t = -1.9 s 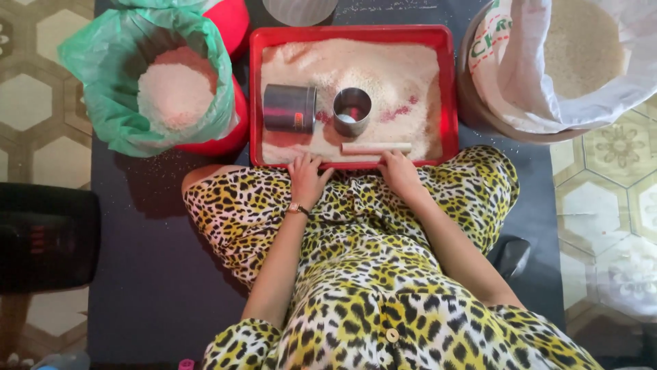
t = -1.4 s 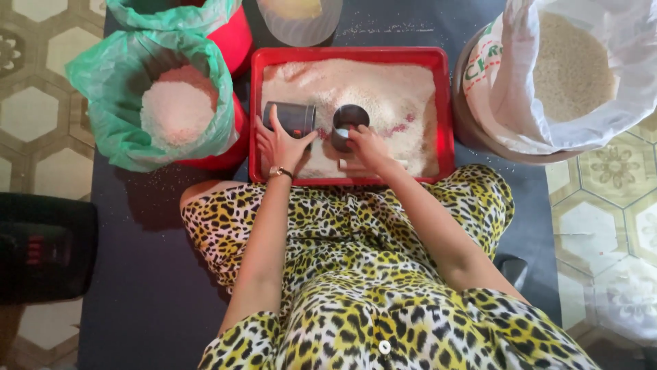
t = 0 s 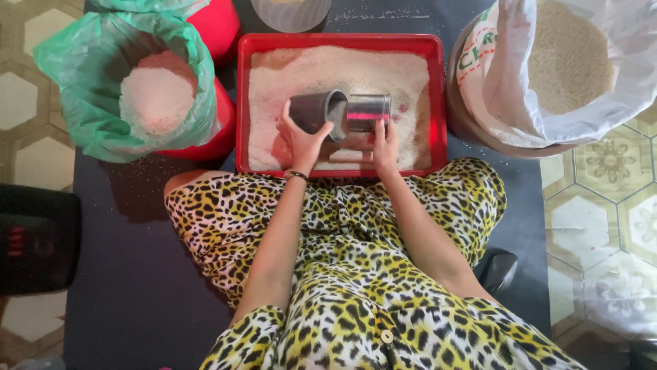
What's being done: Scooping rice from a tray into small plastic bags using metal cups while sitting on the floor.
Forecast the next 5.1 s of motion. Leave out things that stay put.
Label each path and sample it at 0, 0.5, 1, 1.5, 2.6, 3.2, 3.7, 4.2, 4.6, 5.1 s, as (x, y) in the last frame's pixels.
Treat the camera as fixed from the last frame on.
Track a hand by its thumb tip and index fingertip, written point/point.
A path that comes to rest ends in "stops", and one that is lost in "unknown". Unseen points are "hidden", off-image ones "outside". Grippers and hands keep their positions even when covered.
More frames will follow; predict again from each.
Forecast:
large dark metal cup: (317, 113) (291, 115) (321, 83) (283, 107) (280, 135) stops
small shiny steel cup: (369, 113) (343, 116) (347, 112) (347, 112) (332, 116) (93, 182) (121, 130) (67, 104) (274, 104) (368, 142)
white leveling tube: (361, 156) (361, 156) (361, 156) (381, 114) (365, 140) (364, 142) (364, 139) (383, 120) (402, 121) (402, 121)
left hand: (333, 122)/(290, 98) (301, 123)/(253, 117) (344, 113)/(314, 75) (312, 120)/(262, 103) (348, 135)/(333, 131) (145, 172)/(65, 184) (149, 154)/(105, 87) (100, 95)/(85, 58) (287, 131)/(273, 63) (356, 149)/(330, 114)
right hand: (379, 118)/(374, 122) (344, 141)/(342, 123) (367, 162)/(369, 154) (391, 127)/(394, 112) (367, 155)/(369, 137) (365, 152)/(369, 136) (355, 158)/(355, 149) (388, 143)/(386, 118) (361, 151)/(364, 124) (362, 159)/(373, 159)

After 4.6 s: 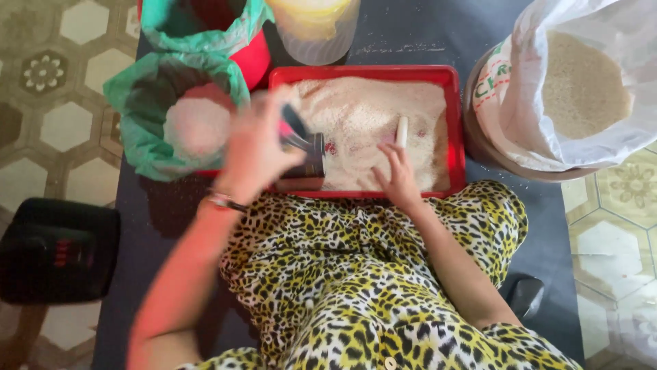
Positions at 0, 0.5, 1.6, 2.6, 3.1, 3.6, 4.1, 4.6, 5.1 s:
large dark metal cup: (304, 158) (304, 158) (338, 141) (341, 102) (340, 84) (305, 147) (306, 156) stops
small shiny steel cup: (287, 125) (375, 161) (386, 145) (363, 144) stops
white leveling tube: (400, 140) (400, 140) (400, 140) (409, 137) (410, 141) (375, 128) (403, 171) stops
left hand: (301, 150)/(290, 90) (368, 167)/(343, 135) (346, 150)/(310, 138) (355, 141)/(322, 92) (352, 128)/(327, 85) (328, 173)/(319, 152) (353, 201)/(356, 191) (348, 203)/(352, 192) (347, 204)/(350, 194)
right hand: (374, 169)/(376, 144) (374, 177)/(385, 177) (399, 152)/(400, 156) (392, 147)/(406, 134) (410, 156)/(417, 144) (385, 143)/(379, 124) (413, 177)/(413, 162) (392, 200)/(397, 192) (390, 200)/(392, 188)

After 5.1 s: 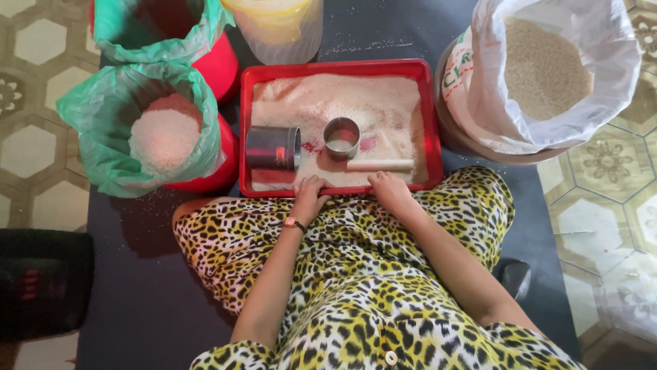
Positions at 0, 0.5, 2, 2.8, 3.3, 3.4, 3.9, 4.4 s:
small shiny steel cup: (341, 138) (341, 139) (60, 134) (228, 85) (393, 64) (404, 66) (379, 85) (368, 93)
left hand: (330, 198)/(332, 188) (351, 166)/(329, 141) (91, 130)/(87, 92) (227, 101)/(261, 61) (398, 60)/(443, 43) (397, 66)/(456, 48) (363, 88)/(418, 69) (357, 99)/(401, 68)
right hand: (374, 192)/(375, 180) (368, 200)/(373, 186) (372, 191)/(373, 184) (370, 191)/(371, 184) (368, 188)/(368, 177) (367, 181)/(370, 169) (397, 140)/(392, 130) (375, 116)/(362, 111)

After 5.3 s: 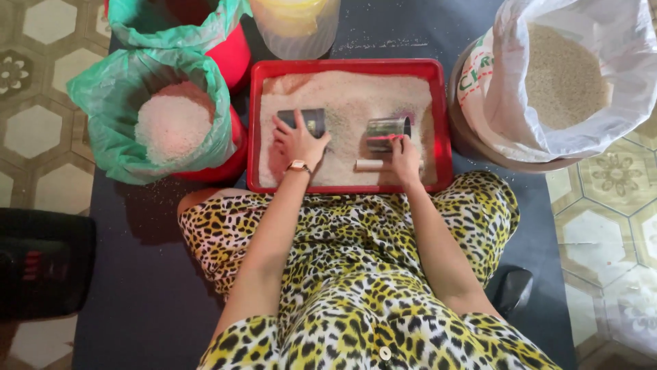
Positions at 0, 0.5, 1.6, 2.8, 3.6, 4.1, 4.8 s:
large dark metal cup: (301, 124) (342, 140) (308, 110) (292, 148) (287, 147) stops
small shiny steel cup: (388, 135) (388, 141) (350, 141) (350, 141) (349, 142) (345, 143) (107, 205)
white leveling tube: (388, 165) (388, 165) (389, 169) (388, 134) (373, 181) (368, 181) (368, 181)
left hand: (330, 134)/(297, 109) (359, 144)/(330, 118) (335, 129)/(300, 102) (318, 164)/(288, 138) (344, 170)/(343, 155) (353, 159)/(341, 156) (145, 203)/(72, 212)
right hand: (395, 139)/(395, 144) (402, 137)/(399, 144) (383, 173)/(392, 160) (385, 143)/(390, 131) (377, 196)/(367, 180) (360, 193)/(358, 175) (361, 194)/(357, 178)

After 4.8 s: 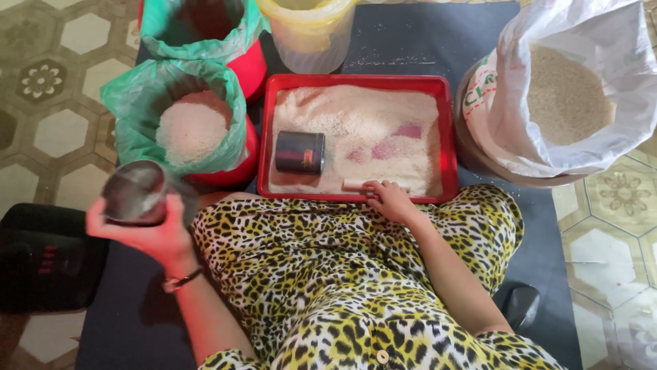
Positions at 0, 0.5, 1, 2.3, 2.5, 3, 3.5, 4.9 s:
large dark metal cup: (300, 152) (300, 152) (300, 152) (300, 152) (300, 152) (300, 152) (304, 152) (347, 146)
small shiny steel cup: (137, 194) (142, 180) (165, 155) (115, 123) (193, 122) (339, 162) (376, 123) (389, 151)
left hand: (168, 196)/(105, 199) (174, 178)/(123, 146) (175, 179)/(165, 126) (143, 157)/(133, 95) (212, 157)/(215, 102) (344, 183)/(367, 147) (327, 162)/(302, 125) (375, 156)/(347, 129)
right hand: (370, 202)/(366, 185) (372, 199)/(367, 183) (371, 200)/(366, 184) (369, 200)/(366, 184) (366, 194)/(363, 180) (356, 186)/(359, 162) (376, 140)/(377, 141) (398, 152)/(396, 153)

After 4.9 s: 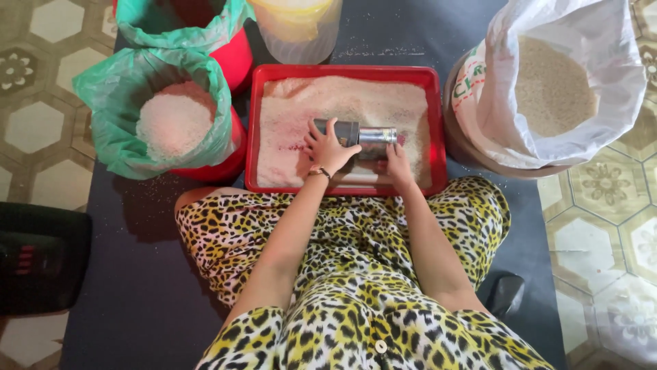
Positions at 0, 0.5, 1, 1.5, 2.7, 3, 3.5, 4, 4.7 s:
large dark metal cup: (335, 137) (314, 145) (295, 146) (299, 116) (300, 117) (286, 136) (283, 143) stops
small shiny steel cup: (377, 142) (385, 133) (343, 143) stops
white leveling tube: (366, 179) (366, 179) (366, 179) (360, 178) (358, 182) (359, 180) (359, 133) (349, 128) (348, 176)
left hand: (363, 147)/(334, 119) (313, 149)/(292, 142) (276, 144)/(288, 147) (308, 131)/(269, 105) (318, 136)/(286, 103) (305, 155)/(280, 124) (305, 164)/(278, 132) stops
right hand: (386, 143)/(383, 144) (378, 149)/(381, 142) (341, 173)/(342, 158) (368, 186)/(373, 178) (362, 186)/(366, 178) (368, 187)/(369, 174) (364, 145)/(361, 128) (358, 135)/(348, 120) (347, 180)/(346, 154)

